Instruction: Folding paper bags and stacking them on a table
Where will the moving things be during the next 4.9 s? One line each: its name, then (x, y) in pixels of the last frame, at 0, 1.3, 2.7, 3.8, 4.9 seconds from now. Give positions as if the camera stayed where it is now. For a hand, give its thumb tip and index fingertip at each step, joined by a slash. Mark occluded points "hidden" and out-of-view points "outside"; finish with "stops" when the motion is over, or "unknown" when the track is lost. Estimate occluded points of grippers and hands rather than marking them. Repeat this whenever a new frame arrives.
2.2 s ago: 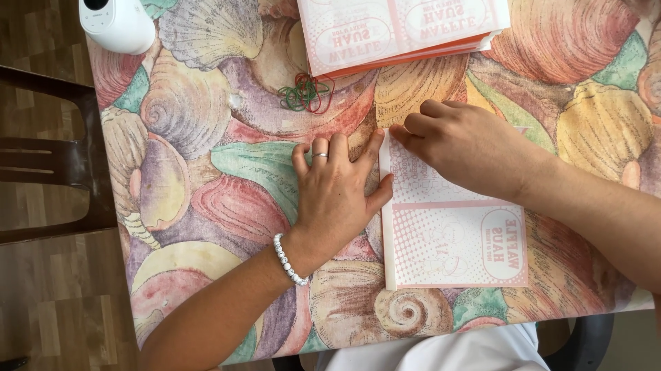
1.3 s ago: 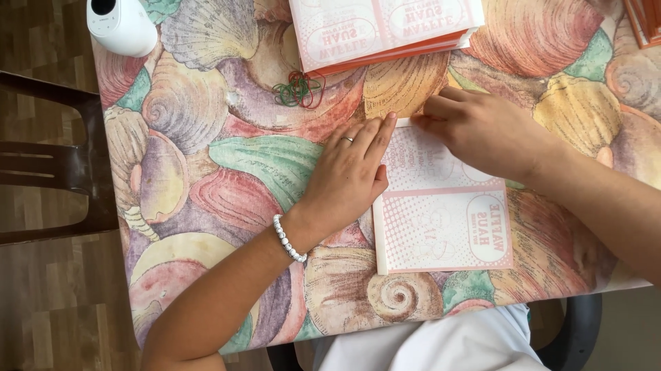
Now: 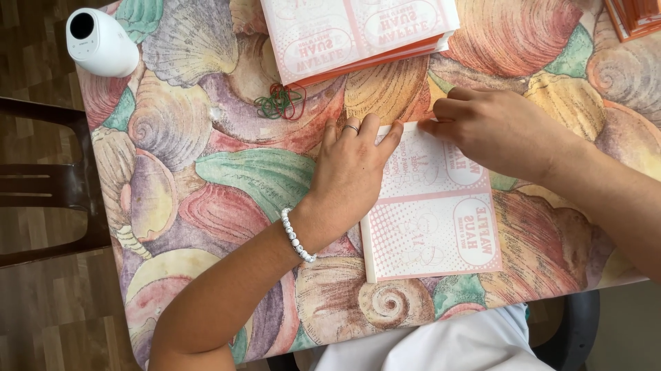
orange and white Waffle Haus paper bag: (429, 198) (428, 197) (438, 136) (449, 138) (467, 160)
left hand: (372, 153)/(400, 124) (395, 150)/(423, 122) (381, 103)/(362, 86) (372, 91)/(361, 78) (418, 177)/(413, 125)
right hand: (449, 132)/(431, 126) (491, 133)/(465, 117) (475, 133)/(472, 84) (542, 143)/(509, 94) (472, 144)/(485, 122)

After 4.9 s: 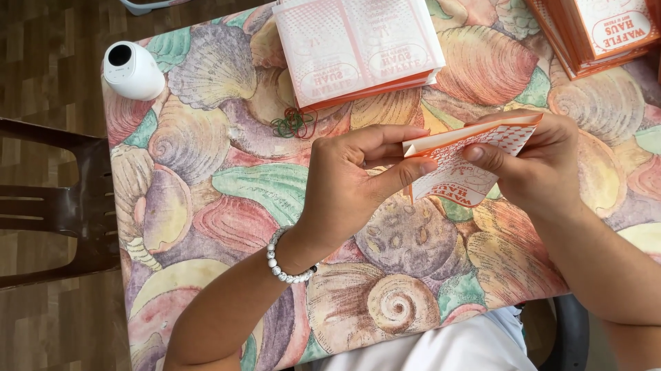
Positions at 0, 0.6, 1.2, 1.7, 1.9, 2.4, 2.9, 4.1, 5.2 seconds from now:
orange and white Waffle Haus paper bag: (465, 162) (457, 172) (448, 175) (426, 192) (407, 215) (406, 210) (426, 197) (432, 187) (456, 185)
left hand: (431, 169)/(424, 131) (426, 162)/(425, 143) (421, 160)/(418, 149) (427, 177)/(426, 162) (416, 176)/(415, 165) (397, 164)/(397, 169) (423, 169)/(412, 152) (421, 178)/(414, 168) (424, 183)/(413, 159)
right hand: (466, 154)/(474, 137) (459, 165)/(470, 156) (481, 170)/(513, 116) (458, 191)/(463, 169) (461, 219)/(454, 193) (473, 224)/(465, 206) (494, 179)/(488, 172) (469, 228)/(468, 188) (493, 170)/(508, 155)

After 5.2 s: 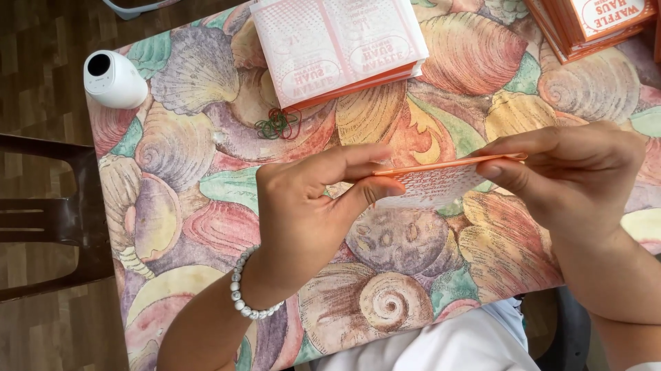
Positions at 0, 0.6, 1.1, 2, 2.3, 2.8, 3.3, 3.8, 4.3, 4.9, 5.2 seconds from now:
orange and white Waffle Haus paper bag: (436, 182) (433, 194) (433, 198) (439, 183) (431, 165) (434, 147) (438, 152) stops
left hand: (398, 184)/(386, 159) (385, 164)/(381, 152) (387, 162)/(387, 156) (387, 148)/(385, 146) (376, 138)/(374, 137) (371, 149)/(362, 145) (397, 173)/(404, 133) (399, 175)/(405, 132) stops
right hand: (476, 165)/(492, 148) (489, 145)/(497, 125) (489, 149)/(503, 131) (467, 118)/(474, 106) (401, 130)/(423, 100) (390, 169)/(403, 174) (412, 190)/(409, 186) (460, 188)/(440, 181) (454, 195)/(431, 183) (483, 197)/(471, 179) (491, 200)/(459, 182)

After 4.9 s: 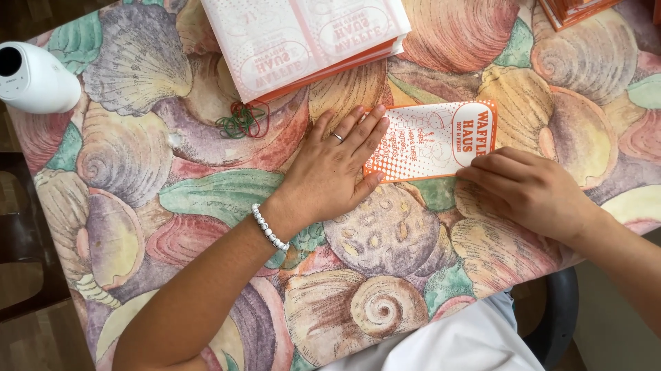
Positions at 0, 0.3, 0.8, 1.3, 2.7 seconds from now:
right hand: (472, 190)/(459, 170) (481, 191)/(447, 173) (470, 191)/(451, 176) (492, 187)/(491, 183) (471, 191)/(460, 180)

